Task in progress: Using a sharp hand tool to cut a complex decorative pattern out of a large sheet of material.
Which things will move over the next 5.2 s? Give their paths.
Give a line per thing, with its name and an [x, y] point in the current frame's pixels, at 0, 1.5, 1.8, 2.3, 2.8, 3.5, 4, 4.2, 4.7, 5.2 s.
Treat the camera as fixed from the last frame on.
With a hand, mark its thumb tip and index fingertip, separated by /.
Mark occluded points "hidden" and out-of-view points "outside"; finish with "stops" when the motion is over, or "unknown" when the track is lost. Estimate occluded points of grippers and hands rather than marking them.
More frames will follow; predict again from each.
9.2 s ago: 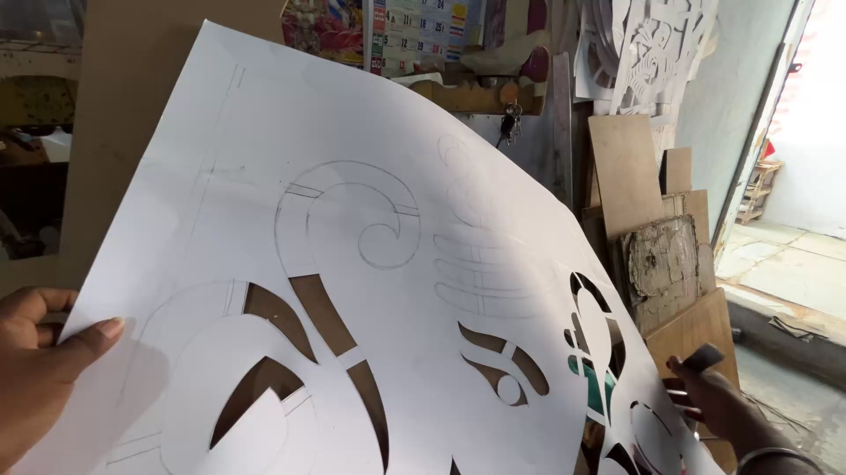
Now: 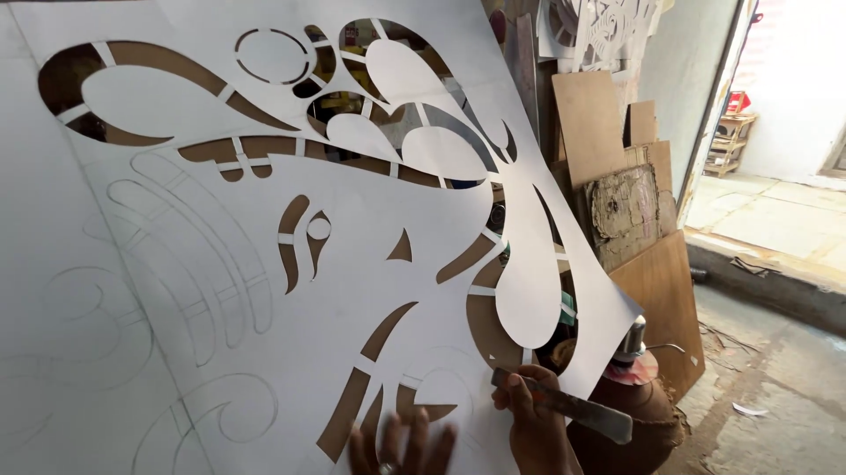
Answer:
flat metal cutting knife: [563, 402] [529, 369] [527, 362] [520, 367] [515, 371] [536, 378] [534, 376] [534, 372] [525, 375] [520, 375]
left hand: outside/[443, 438] [458, 469]/[428, 398] stops
right hand: [516, 372]/[516, 372] [487, 356]/[477, 368] [483, 357]/[477, 369] [474, 369]/[469, 380] [471, 375]/[464, 385] [493, 362]/[481, 372] [492, 361]/[482, 371] [489, 361]/[482, 372] [481, 372]/[474, 383] [476, 380]/[473, 388]

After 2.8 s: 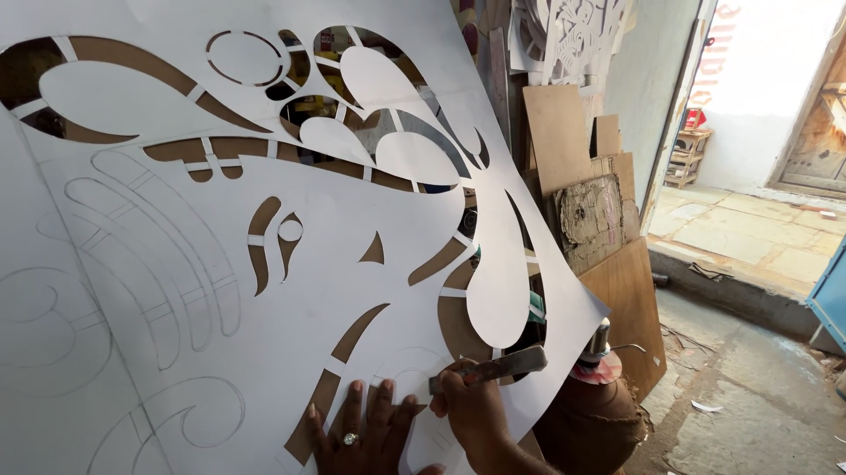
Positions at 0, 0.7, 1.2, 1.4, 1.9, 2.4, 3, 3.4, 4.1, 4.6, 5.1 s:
flat metal cutting knife: [489, 369] [510, 376] [508, 374] [508, 371] [500, 373] [494, 373] [518, 422] [498, 427] [489, 422] [469, 409] [467, 410]
right hand: [446, 374]/[440, 384] [469, 361]/[457, 371] [468, 360]/[458, 370] [465, 361]/[457, 372] [457, 371]/[450, 383] [452, 380]/[448, 388] [461, 428]/[458, 424] [446, 448]/[446, 437] [441, 441]/[440, 433] [446, 446]/[441, 444] [449, 450]/[449, 447]

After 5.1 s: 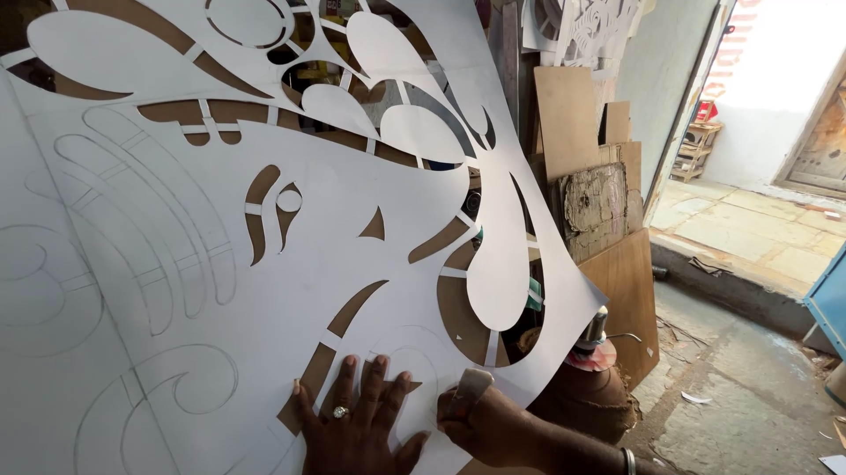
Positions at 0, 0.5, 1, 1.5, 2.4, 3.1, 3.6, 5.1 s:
flat metal cutting knife: [465, 395] [487, 386] [480, 383] [463, 379] hidden [500, 361] [490, 350] [474, 330]
right hand: [445, 433]/[446, 430] [442, 422]/[445, 416] [435, 412]/[443, 411] [440, 417]/[441, 417] unknown

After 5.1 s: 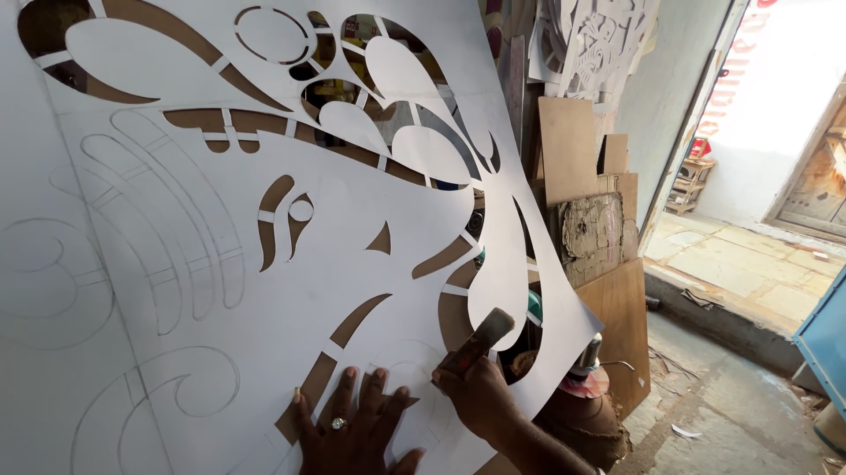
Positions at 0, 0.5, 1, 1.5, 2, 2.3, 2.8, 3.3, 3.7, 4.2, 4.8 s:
flat metal cutting knife: [476, 346] [477, 351] [481, 359] [485, 370] [488, 379] [488, 386] [488, 397] [490, 401] [488, 403] [486, 403] [507, 349]
right hand: [433, 374]/[440, 381] [436, 381]/[443, 390] [438, 388]/[444, 400] [441, 392]/[445, 411] [440, 397]/[442, 414] [439, 400]/[438, 418] [440, 406]/[438, 424] [440, 410]/[437, 424] [439, 411]/[434, 425] [434, 414]/[434, 425] [459, 359]/[457, 366]

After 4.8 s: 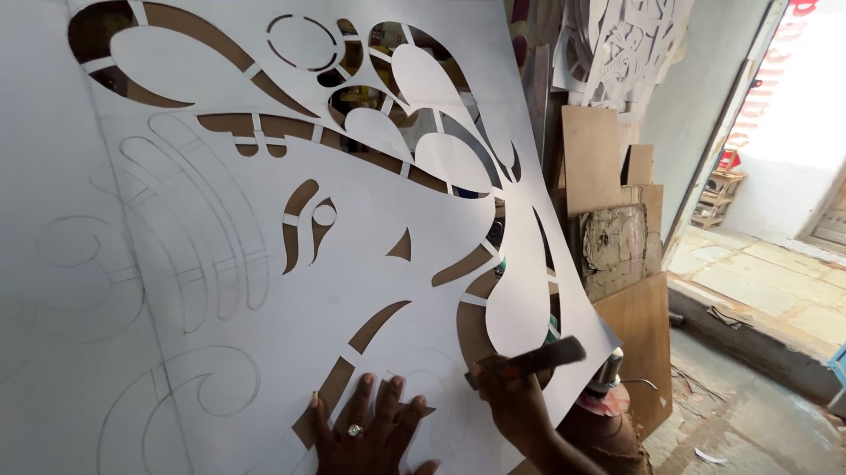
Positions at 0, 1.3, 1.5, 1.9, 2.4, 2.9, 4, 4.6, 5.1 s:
flat metal cutting knife: [526, 363] [516, 350] [508, 342] [504, 338] [505, 338] [507, 344] [513, 357] [517, 372] [516, 386]
right hand: [477, 370]/[474, 377] [470, 368]/[473, 379] [467, 369]/[472, 377] [466, 369]/[467, 370] [466, 371]/[470, 375] [467, 378]/[471, 382] [469, 386]/[476, 397] [472, 396]/[478, 410] [469, 404]/[470, 417]

